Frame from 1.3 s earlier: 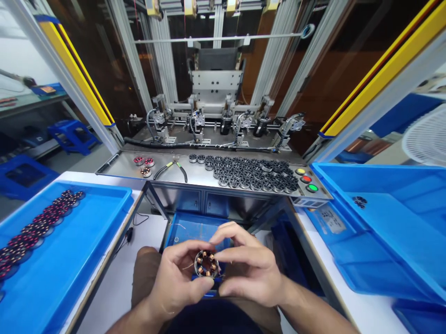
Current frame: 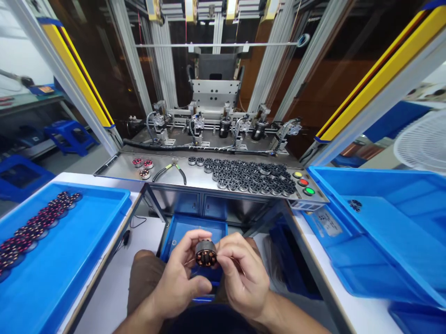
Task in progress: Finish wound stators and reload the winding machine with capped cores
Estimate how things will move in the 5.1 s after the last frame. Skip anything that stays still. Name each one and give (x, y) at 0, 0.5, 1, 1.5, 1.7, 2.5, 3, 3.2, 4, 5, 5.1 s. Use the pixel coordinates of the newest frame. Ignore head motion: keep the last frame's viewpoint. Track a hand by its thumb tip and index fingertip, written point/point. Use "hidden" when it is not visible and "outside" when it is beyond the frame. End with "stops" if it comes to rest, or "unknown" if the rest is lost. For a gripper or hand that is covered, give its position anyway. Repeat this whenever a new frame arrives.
copper-wound stator: (206, 254) (205, 247) (205, 259) (207, 254) (206, 257) (210, 264) (213, 265) (216, 274) (214, 266) (192, 258) (193, 279)
left hand: (211, 285)/(210, 236) (191, 252)/(207, 236) (188, 261)/(208, 248) (208, 269)/(206, 244) (211, 271)/(201, 244) (207, 270)/(200, 238) (212, 292)/(203, 236) (203, 253)/(223, 262) (212, 277)/(216, 247) (184, 280)/(184, 240) (173, 256)/(194, 236)
right hand: (221, 253)/(218, 262) (221, 245)/(216, 254) (220, 259)/(214, 266) (223, 250)/(218, 263) (217, 244)/(220, 267) (218, 246)/(218, 262) (226, 263)/(223, 273) (233, 272)/(224, 276) (230, 274)/(222, 265) (217, 248)/(208, 262) (213, 259)/(204, 277)

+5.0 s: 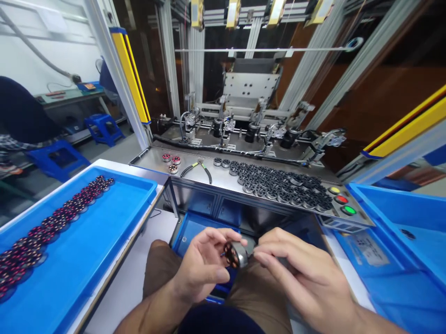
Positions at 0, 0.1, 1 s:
copper-wound stator: (236, 254) (238, 274) (246, 262)
left hand: (230, 273)/(224, 235) (217, 248)/(231, 233) (249, 279)/(241, 238)
right hand: (261, 249)/(253, 261) (258, 259)/(250, 275) (260, 248)/(255, 257)

